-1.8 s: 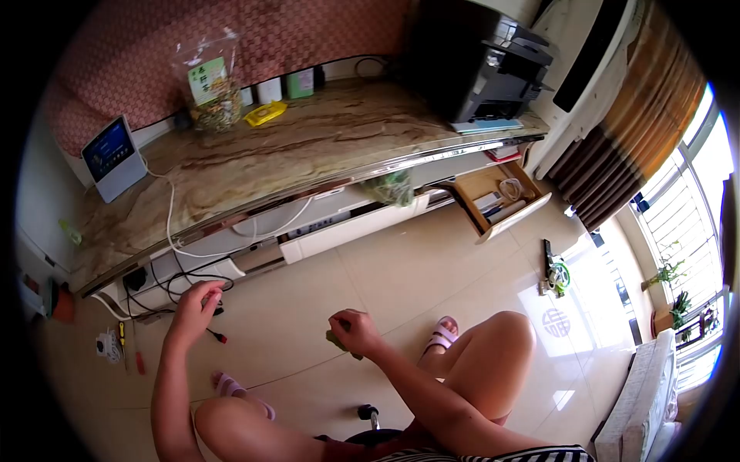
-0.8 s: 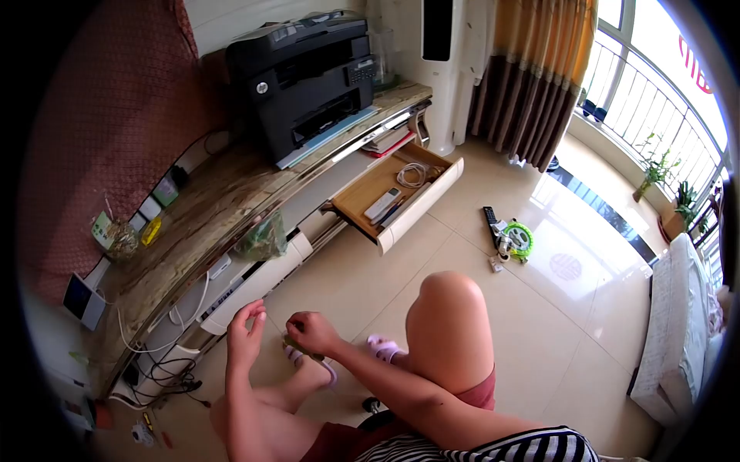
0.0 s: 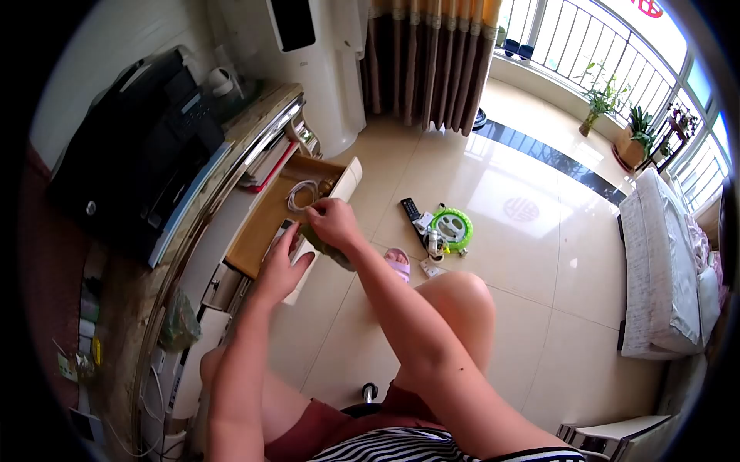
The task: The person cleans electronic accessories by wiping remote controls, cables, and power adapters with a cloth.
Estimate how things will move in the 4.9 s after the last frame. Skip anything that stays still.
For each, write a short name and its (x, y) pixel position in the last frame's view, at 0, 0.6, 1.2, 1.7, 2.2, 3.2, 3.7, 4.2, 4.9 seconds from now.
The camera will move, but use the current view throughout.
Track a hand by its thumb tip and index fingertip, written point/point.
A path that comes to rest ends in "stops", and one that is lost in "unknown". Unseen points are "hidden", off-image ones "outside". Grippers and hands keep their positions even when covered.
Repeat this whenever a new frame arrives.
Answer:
green cleaning cloth: (325, 246) (427, 203) (431, 238) (378, 209) (366, 203) (364, 197) (365, 205) (368, 213) (425, 242)
white power adapter: (425, 219) hidden hidden (369, 199) (359, 193) (321, 179) (277, 199) (277, 192) (289, 169)
left hand: (307, 255)/(295, 224) (329, 214)/(324, 201) (363, 219)/(363, 213) (369, 210)/(363, 198) (356, 198)/(354, 195) (320, 186)/(320, 186) (275, 210)/(273, 213) (275, 205)/(273, 210) (280, 194)/(278, 193)
right hand: (308, 209)/(313, 209) (412, 187)/(417, 186) (418, 225)/(430, 205) (371, 215)/(375, 192) (357, 207)/(361, 184) (355, 203)/(359, 177) (360, 206)/(359, 188) (365, 210)/(364, 201) (416, 228)/(428, 222)

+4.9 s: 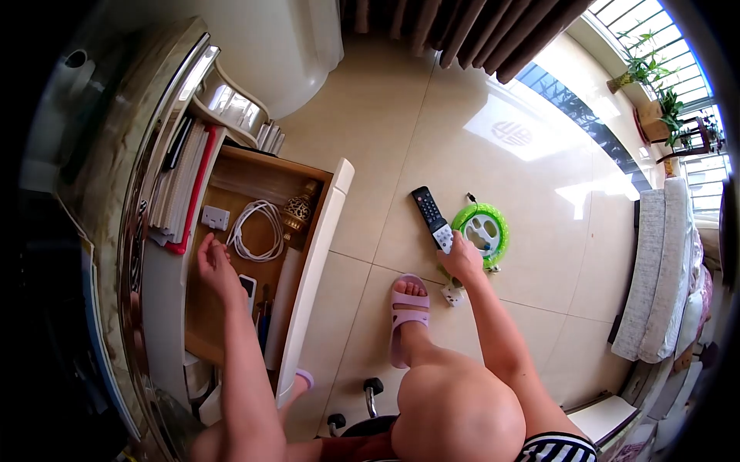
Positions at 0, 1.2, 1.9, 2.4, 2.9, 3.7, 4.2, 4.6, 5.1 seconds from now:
green cleaning cloth: (453, 275) (414, 303) (362, 255) (331, 273) (335, 261) (412, 237) (358, 282) (381, 261) (394, 256)
small grey and black remote: (444, 238) (368, 292) (343, 279) (343, 271) (342, 262) (353, 259) (331, 246) (337, 249) (363, 260)
left hand: (215, 242)/(212, 234) (353, 267)/(389, 259) (313, 255)/(351, 236) (300, 259)/(352, 231) (298, 252)/(351, 229) (359, 265)/(343, 226) (315, 242)/(317, 225) (336, 250)/(328, 227) (349, 260)/(363, 242)
right hand: (439, 253)/(455, 237) (391, 293)/(394, 256) (371, 270)/(360, 243) (359, 303)/(335, 282) (357, 292)/(334, 273) (412, 242)/(402, 215) (355, 295)/(347, 267) (377, 271)/(366, 248) (399, 261)/(395, 229)

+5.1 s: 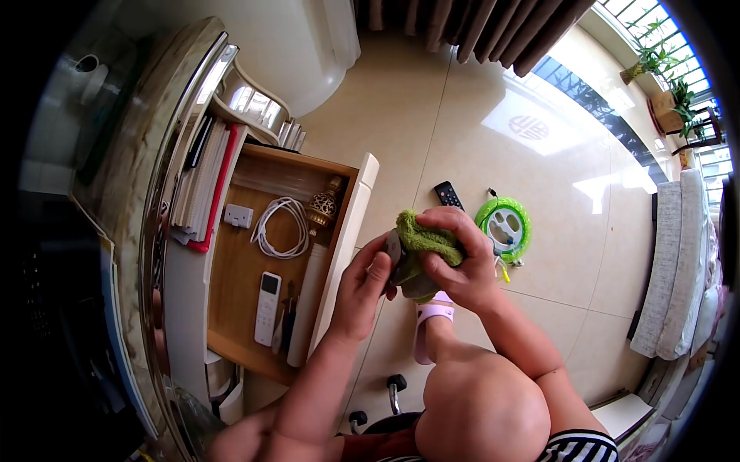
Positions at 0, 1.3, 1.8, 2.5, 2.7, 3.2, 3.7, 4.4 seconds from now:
green cleaning cloth: (424, 248) (433, 247) (398, 269) (359, 265) (391, 258) (377, 252) (387, 257) (419, 270)
small grey and black remote: (392, 254) (377, 266) (370, 262) (362, 246) (361, 254) (374, 271) (358, 254) (242, 254)
left hand: (379, 254)/(391, 236) (348, 242)/(389, 240) (344, 237)/(381, 235) (327, 235)/(364, 214) (324, 235)/(361, 213) (348, 246)/(374, 223) (331, 241)/(361, 214) (257, 251)/(234, 240)
right hand: (429, 253)/(425, 221) (430, 257)/(428, 220) (401, 284)/(388, 254) (375, 289)/(359, 272) (395, 272)/(383, 248) (382, 266)/(368, 234) (390, 270)/(375, 235) (423, 273)/(409, 248)

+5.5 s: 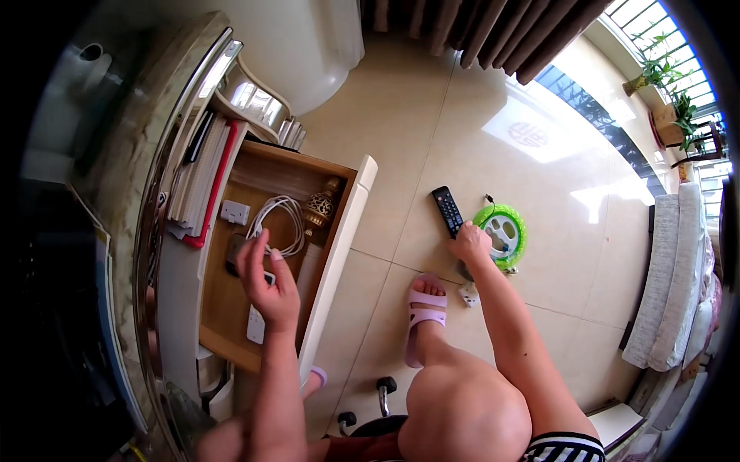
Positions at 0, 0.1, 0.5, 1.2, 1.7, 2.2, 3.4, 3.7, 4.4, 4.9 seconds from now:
green cleaning cloth: (465, 269) (462, 268) (449, 279) outside (236, 454) (217, 390) (209, 375) (209, 375) (202, 415) (210, 419)
long black TV remote: (451, 218) (449, 217) (420, 215) outside (210, 420) (215, 405) (238, 395) (239, 390) (223, 396) (219, 390)
left hand: (272, 253)/(263, 233) (287, 266)/(278, 243) (314, 344)/(309, 324) outside (189, 454)/(223, 419) (198, 437)/(196, 387) (220, 423)/(232, 379) (225, 419)/(226, 374) (200, 418)/(224, 386) (200, 416)/(205, 369)
right hand: (453, 242)/(466, 234) (452, 242)/(465, 234) (425, 249)/(428, 224) outside (199, 451)/(192, 412) (194, 376)/(176, 376) (191, 364)/(175, 362) (194, 370)/(176, 361) (189, 405)/(167, 404) (191, 403)/(171, 407)

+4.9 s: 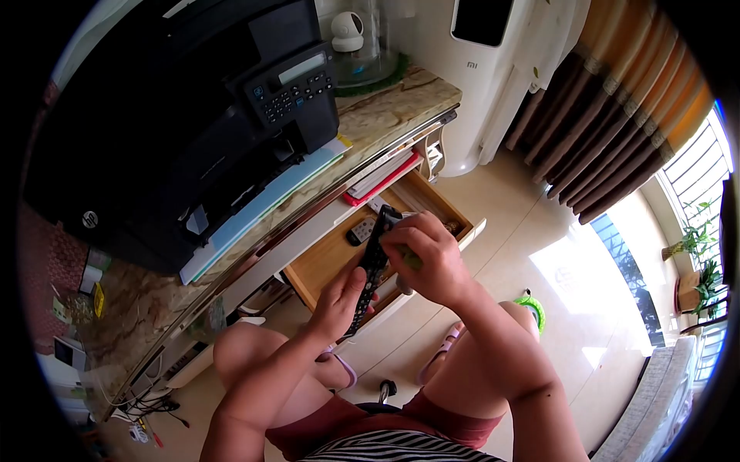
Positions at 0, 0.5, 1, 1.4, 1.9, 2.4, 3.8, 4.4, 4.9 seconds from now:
green cleaning cloth: (410, 259) (398, 251) (383, 275) (397, 271) (396, 278) (398, 291) (398, 293) (406, 278) (404, 281)
long black TV remote: (369, 273) (358, 263) (358, 264) (355, 262) (359, 265) (363, 256) (368, 257) stops
left hand: (362, 271)/(371, 255) (341, 257)/(366, 256) (345, 262)/(359, 245) (341, 263)/(351, 242) (345, 267)/(358, 247) (350, 272)/(358, 249) (360, 273)/(357, 244) stops
right hand: (392, 249)/(392, 238) (389, 259)/(393, 239) (371, 272)/(363, 259) (383, 267)/(379, 257) (381, 272)/(377, 263) (380, 257)/(383, 251) (378, 265)/(384, 257) (391, 240)/(398, 235) (391, 247)/(396, 240)

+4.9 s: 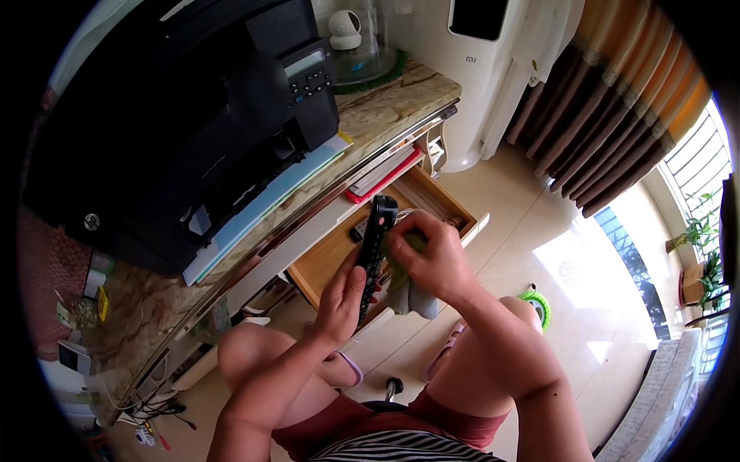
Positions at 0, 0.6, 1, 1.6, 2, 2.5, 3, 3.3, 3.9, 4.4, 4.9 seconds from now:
green cleaning cloth: (408, 276) (407, 281) (408, 277) (416, 243) (399, 251) (401, 252) (416, 246) (411, 247) (409, 234) (440, 225) (422, 247)
long black TV remote: (371, 258) (373, 256) (367, 259) (369, 266) (372, 256) (371, 256) (374, 267) (375, 272) (378, 273) (375, 280) (369, 280)
left hand: (360, 268)/(365, 242) (365, 270)/(366, 244) (354, 261)/(367, 245) (350, 261)/(374, 258) (362, 269)/(367, 245) (359, 273)/(360, 246) (361, 271)/(369, 248) (363, 274)/(370, 252) (366, 276)/(374, 259) (355, 277)/(379, 283) (349, 272)/(373, 281)
right hand: (395, 242)/(399, 235) (392, 246)/(396, 239) (388, 250)/(398, 237) (403, 235)/(407, 218) (385, 245)/(387, 233) (384, 250)/(391, 235) (406, 230)/(412, 216) (401, 247)/(402, 231) (415, 238)/(410, 226) (433, 216)/(432, 207) (416, 232)/(415, 224)

